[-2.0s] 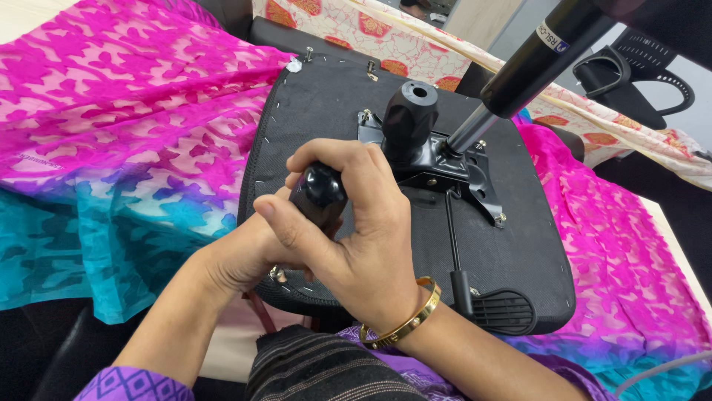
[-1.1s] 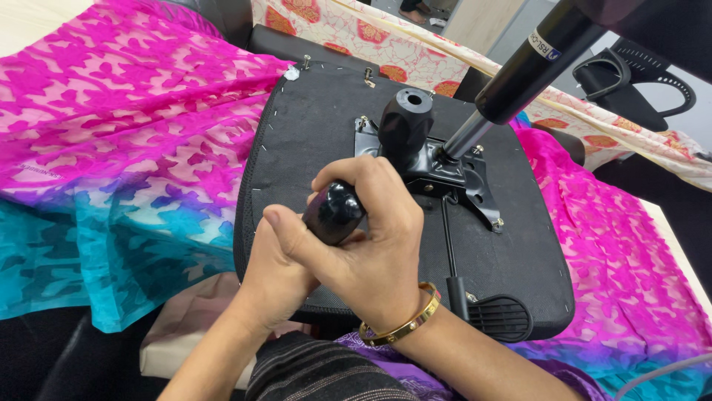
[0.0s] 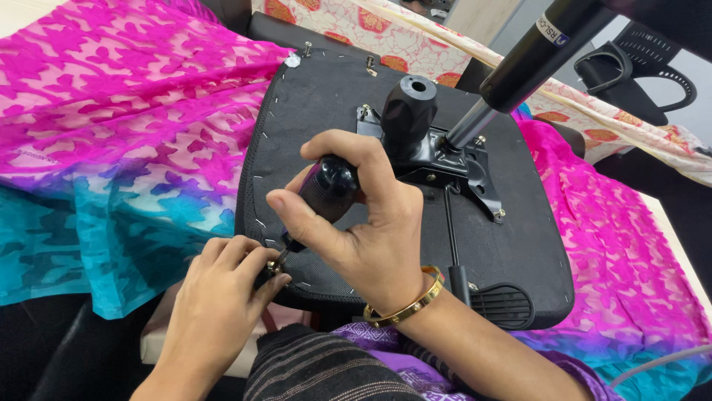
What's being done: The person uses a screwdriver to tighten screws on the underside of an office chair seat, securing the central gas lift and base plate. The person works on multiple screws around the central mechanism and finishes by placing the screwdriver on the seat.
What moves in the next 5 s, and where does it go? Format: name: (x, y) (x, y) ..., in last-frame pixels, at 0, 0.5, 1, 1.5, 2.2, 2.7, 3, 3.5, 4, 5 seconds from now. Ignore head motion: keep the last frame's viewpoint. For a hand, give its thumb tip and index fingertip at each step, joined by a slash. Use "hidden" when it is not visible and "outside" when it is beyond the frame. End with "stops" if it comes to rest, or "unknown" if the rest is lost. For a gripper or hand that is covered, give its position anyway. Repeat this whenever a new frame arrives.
black-handled screwdriver: (317, 206) (285, 213) (297, 194) (298, 177) (287, 180) (373, 186) (449, 165) (513, 174) (437, 137) (435, 117)
left hand: (284, 278)/(274, 260) (282, 277)/(267, 271) (279, 273)/(268, 264) (272, 274)/(266, 262) (269, 273)/(265, 264) (300, 266)/(296, 254) (377, 246)/(381, 212) (355, 207)/(345, 175) (362, 193)/(354, 185) (366, 186)/(357, 185)
right hand: (274, 194)/(306, 147) (263, 231)/(258, 164) (260, 180)/(274, 130) (294, 197)/(279, 115) (251, 192)/(251, 119) (345, 197)/(395, 102) (428, 167)/(510, 90) (511, 161)/(604, 136) (426, 126)/(502, 81) (417, 114)/(473, 60)

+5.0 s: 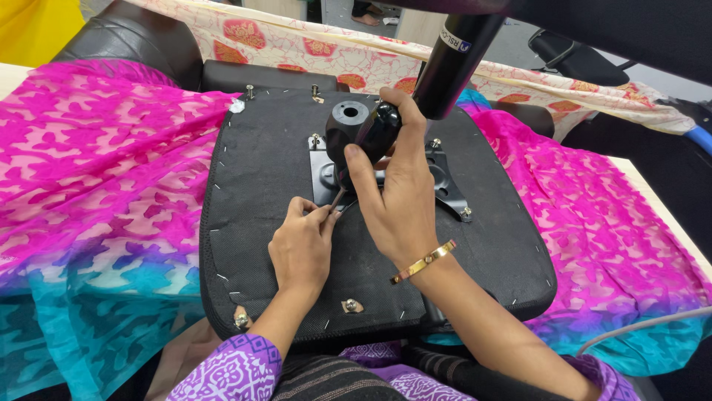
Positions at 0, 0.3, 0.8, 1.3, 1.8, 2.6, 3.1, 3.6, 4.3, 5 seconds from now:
black-handled screwdriver: (368, 147) (367, 143) (373, 145) (357, 156) (365, 161) (361, 171) (368, 152) (379, 151) (349, 151) (351, 140)
left hand: (335, 212)/(328, 212) (335, 213)/(329, 210) (335, 214)/(331, 212) (340, 218)/(327, 208) (335, 213)/(328, 211) (338, 213)/(331, 213) (339, 210)/(333, 210) (347, 203)/(335, 204) (339, 205)/(331, 204) (343, 207)/(333, 207)
right hand: (351, 147)/(390, 89) (356, 140)/(393, 87) (359, 156)/(409, 93) (338, 176)/(353, 153) (341, 178)/(359, 130) (328, 188)/(337, 161) (334, 182)/(332, 173) (347, 173)/(345, 174) (329, 193)/(339, 155) (338, 177)/(340, 152)

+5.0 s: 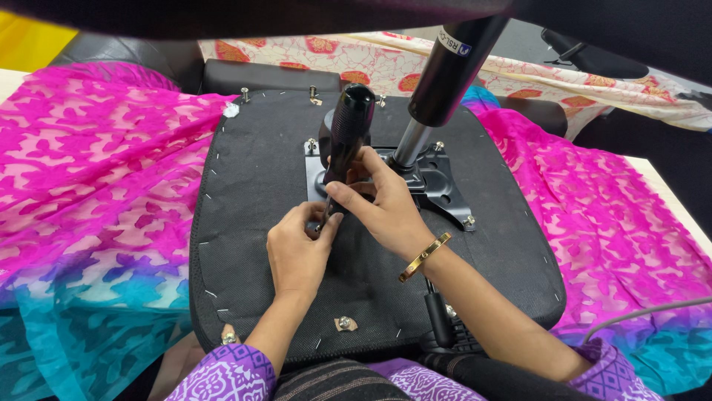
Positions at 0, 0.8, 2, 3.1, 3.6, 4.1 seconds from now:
black-handled screwdriver: (344, 148) (342, 153) (340, 143) (360, 150) (350, 146) (343, 142)
right hand: (330, 188)/(333, 160) (331, 198)/(330, 168) (345, 180)/(335, 152) (335, 187)/(339, 166) (338, 184)/(342, 155) (343, 179)/(336, 151)

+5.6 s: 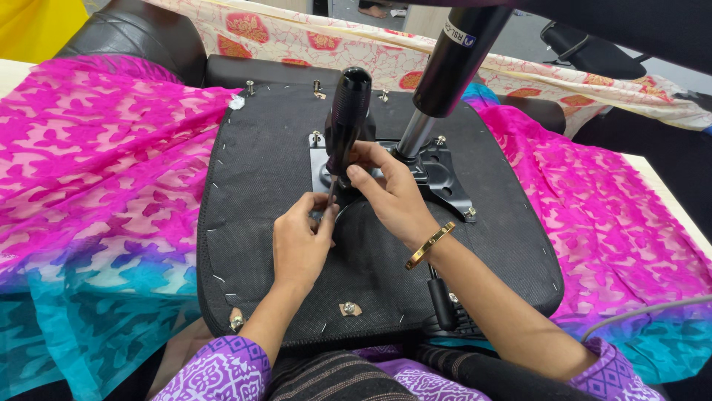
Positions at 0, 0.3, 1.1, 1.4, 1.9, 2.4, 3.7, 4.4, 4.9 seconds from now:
black-handled screwdriver: (345, 131) (340, 136) (362, 149) (357, 139) (355, 147) (348, 139) (354, 142) (351, 147) (366, 164)
left hand: (335, 206)/(332, 205) (337, 203)/(334, 203) (341, 206)/(331, 202) (336, 205)/(338, 201) (340, 207)/(333, 208) (329, 212)/(335, 188) (334, 206)/(332, 208) (334, 212)/(336, 200) (338, 211)/(330, 208)
right hand: (350, 170)/(342, 149) (342, 177)/(342, 159) (338, 187)/(337, 165) (348, 180)/(335, 143) (336, 190)/(335, 163) (340, 178)/(329, 148) (341, 182)/(332, 148) (339, 190)/(329, 149) (335, 201)/(351, 176)

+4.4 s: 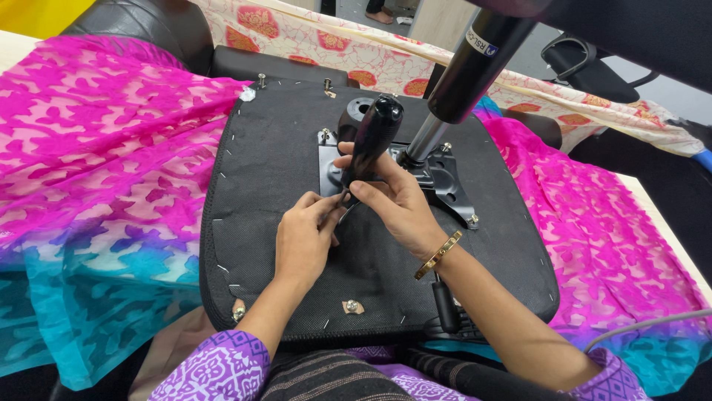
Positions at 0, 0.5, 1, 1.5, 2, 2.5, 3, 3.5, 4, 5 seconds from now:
black-handled screwdriver: (368, 146) (380, 165) (383, 154) (352, 153) (382, 153) (392, 165) (382, 164) (384, 155) (379, 156) (366, 164)
left hand: (343, 210)/(345, 199) (348, 209)/(339, 206) (344, 210)/(341, 201) (346, 208)/(339, 211) (347, 208)/(341, 210) (351, 212)/(339, 212) (347, 210)/(342, 209) (345, 208)/(334, 209) (352, 208)/(337, 206) (348, 206)/(338, 203)
right hand: (354, 188)/(346, 147) (347, 199)/(363, 176) (362, 188)/(357, 167) (332, 190)/(335, 176) (351, 179)/(363, 166) (358, 194)/(364, 174) (363, 195)/(352, 156) (361, 186)/(358, 154) (352, 187)/(364, 159) (346, 196)/(355, 164)

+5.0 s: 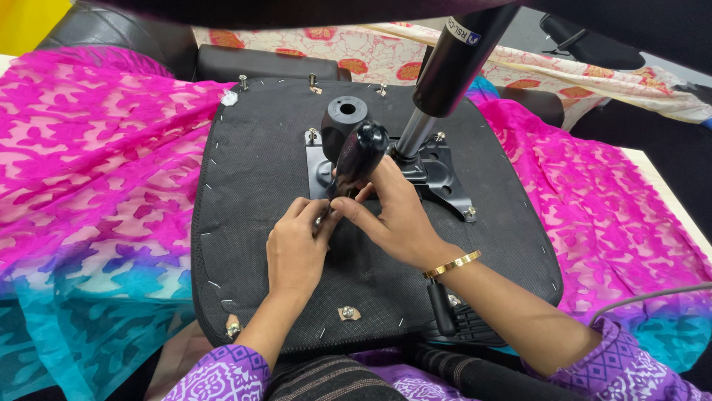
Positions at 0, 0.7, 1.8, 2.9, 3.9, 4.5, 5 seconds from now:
black-handled screwdriver: (354, 167) (379, 165) (379, 156) (371, 155) (364, 148) (358, 147) (357, 153)
right hand: (336, 202)/(342, 167) (335, 201)/(348, 167) (344, 188)/(354, 145) (347, 194)/(349, 137) (348, 187)/(344, 154) (349, 187)/(339, 158) (348, 193)/(336, 158)

